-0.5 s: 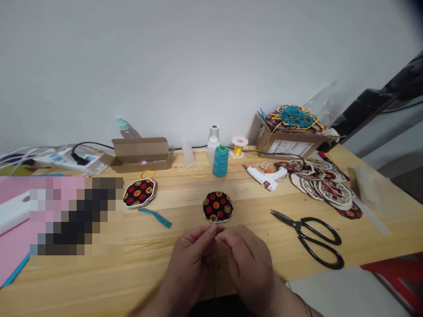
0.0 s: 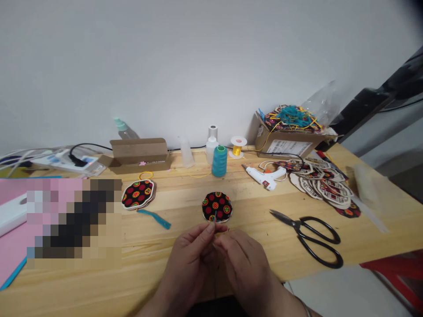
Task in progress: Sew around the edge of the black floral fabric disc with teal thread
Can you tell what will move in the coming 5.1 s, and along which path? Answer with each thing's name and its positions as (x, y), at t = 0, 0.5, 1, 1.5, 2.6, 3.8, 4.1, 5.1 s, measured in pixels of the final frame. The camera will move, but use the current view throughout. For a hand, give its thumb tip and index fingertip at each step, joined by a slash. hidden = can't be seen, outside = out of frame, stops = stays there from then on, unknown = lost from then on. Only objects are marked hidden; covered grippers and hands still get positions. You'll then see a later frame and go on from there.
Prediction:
teal thread strand: (215, 232) (214, 232) (214, 233) (218, 229) (232, 225) (217, 252) (218, 266) (214, 236)
left hand: (216, 225)/(223, 224) (214, 224)/(221, 225) (214, 225)/(219, 227) (219, 231)/(226, 233) (220, 232)/(226, 242) (217, 227)/(224, 235) (211, 222)/(217, 226) (222, 235)/(226, 252)
right hand: (225, 246)/(215, 247) (224, 246)/(217, 252) (224, 247)/(218, 255) (223, 233)/(219, 223) (266, 206)/(270, 216) outside outside (214, 231)/(214, 231)

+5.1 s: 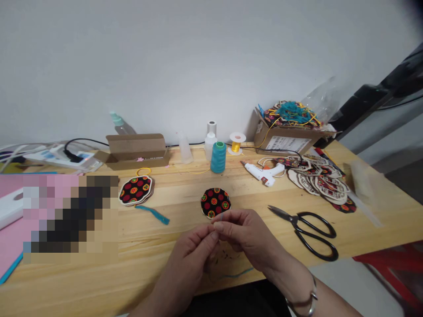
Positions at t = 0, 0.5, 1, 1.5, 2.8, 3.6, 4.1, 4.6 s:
black scissors: (301, 226) (301, 226) (301, 226) (299, 226) (244, 240) (240, 237) (263, 251) (297, 222)
teal thread strand: (213, 231) (215, 227) (206, 267) (208, 266) (212, 267) (213, 267) (207, 267) (211, 268)
left hand: (221, 230)/(224, 246) (220, 224)/(226, 230) (211, 219)/(215, 225) (207, 216)/(213, 218) (216, 223)/(222, 221) (216, 224)/(225, 219) (209, 217)/(213, 217) (191, 209)/(216, 213)
right hand: (213, 226)/(213, 226) (214, 217)/(215, 222) (287, 214)/(286, 205) (313, 233)/(302, 219) (238, 264)/(254, 257) (234, 260)/(249, 257) (272, 270)/(276, 261) (293, 223)/(294, 221)

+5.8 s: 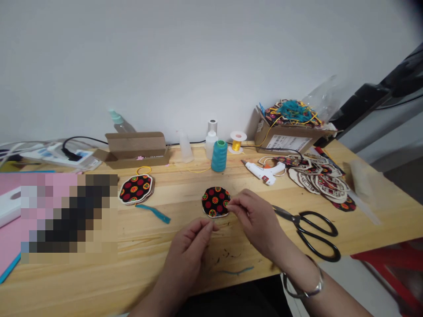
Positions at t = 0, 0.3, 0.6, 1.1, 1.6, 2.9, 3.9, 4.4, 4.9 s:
teal thread strand: (215, 227) (207, 255) (205, 256) (206, 258) (205, 216) (204, 264) (215, 227) (209, 253) (216, 230)
left hand: (214, 225)/(218, 230) (206, 217)/(210, 222) (204, 217)/(208, 222) (203, 220)/(208, 225) (202, 220)/(208, 225) (202, 218)/(206, 220) (216, 221)/(223, 218) (203, 215)/(207, 208) (216, 222)/(220, 215)
right hand: (229, 208)/(227, 213) (222, 211)/(218, 214) (218, 212)/(217, 214) (216, 213)/(216, 216) (215, 193)/(216, 197) unknown

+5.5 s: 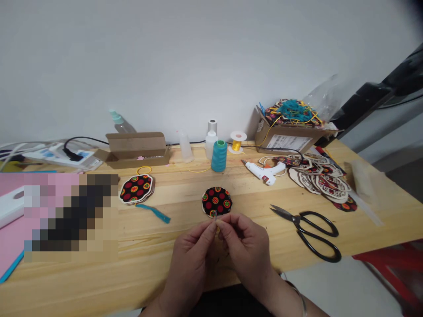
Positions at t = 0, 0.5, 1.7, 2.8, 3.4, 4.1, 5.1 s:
teal thread strand: (217, 227) (216, 225) (215, 226) (239, 212) (228, 230) (217, 264) (217, 262)
left hand: (218, 226)/(224, 216) (216, 225)/(223, 217) (217, 223)/(223, 220) (209, 221)/(216, 215) (226, 241)/(230, 267) (219, 224)/(223, 232) (215, 216)/(220, 224)
right hand: (222, 222)/(217, 226) (223, 230)/(212, 226) (226, 232)/(214, 222) (280, 199)/(283, 210) (224, 287)/(224, 302) outside (243, 182)/(236, 195)

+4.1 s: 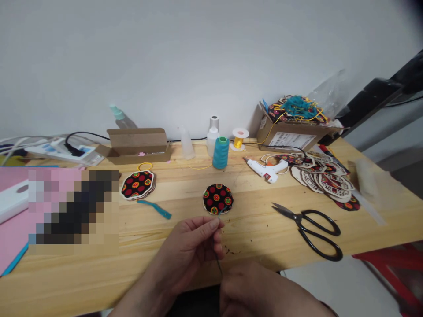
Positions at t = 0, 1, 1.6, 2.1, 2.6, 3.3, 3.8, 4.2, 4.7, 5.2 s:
black scissors: (305, 224) (305, 224) (305, 224) (305, 224) (305, 224) (305, 224) (305, 224) (305, 224) (304, 224) (270, 251)
teal thread strand: (218, 261) (217, 258) (210, 261) (205, 263) (207, 267) (217, 268) (220, 267) (217, 267) stops
left hand: (220, 221)/(224, 229) (216, 213)/(221, 220) (211, 213)/(216, 222) (207, 217)/(212, 224) (207, 219)/(212, 228) (222, 231)/(225, 247) (225, 230)/(230, 236) (219, 225)/(225, 231) (218, 222)/(224, 225) (216, 222)/(221, 223)
right hand: outside (245, 179)/(238, 192) (263, 111)/(256, 120) outside/(259, 13) unknown

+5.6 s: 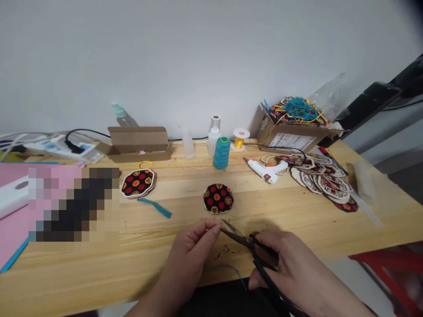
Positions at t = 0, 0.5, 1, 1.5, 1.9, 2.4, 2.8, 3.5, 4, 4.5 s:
black scissors: (258, 252) (251, 249) (251, 247) (259, 271) (309, 226) stops
teal thread strand: (216, 266) (217, 265) (218, 264) (207, 261) (214, 265) (214, 265) (215, 252) (224, 231) (211, 263) (214, 257)
left hand: (221, 226)/(228, 229) (223, 230)/(232, 232) (224, 231)/(232, 231) (211, 216)/(218, 217) (192, 207)/(217, 212) (193, 211)/(219, 212) (198, 216)/(221, 213) (222, 231)/(227, 242) (210, 219)/(216, 224) (210, 208)/(215, 212)
right hand: (251, 276)/(266, 267) (244, 268)/(260, 266) (246, 270)/(259, 265) (273, 278)/(271, 273) (312, 233)/(315, 233) (266, 231)/(260, 222) (215, 240)/(213, 241) (239, 212)/(239, 220) (234, 227)/(234, 232) (235, 204)/(235, 212)

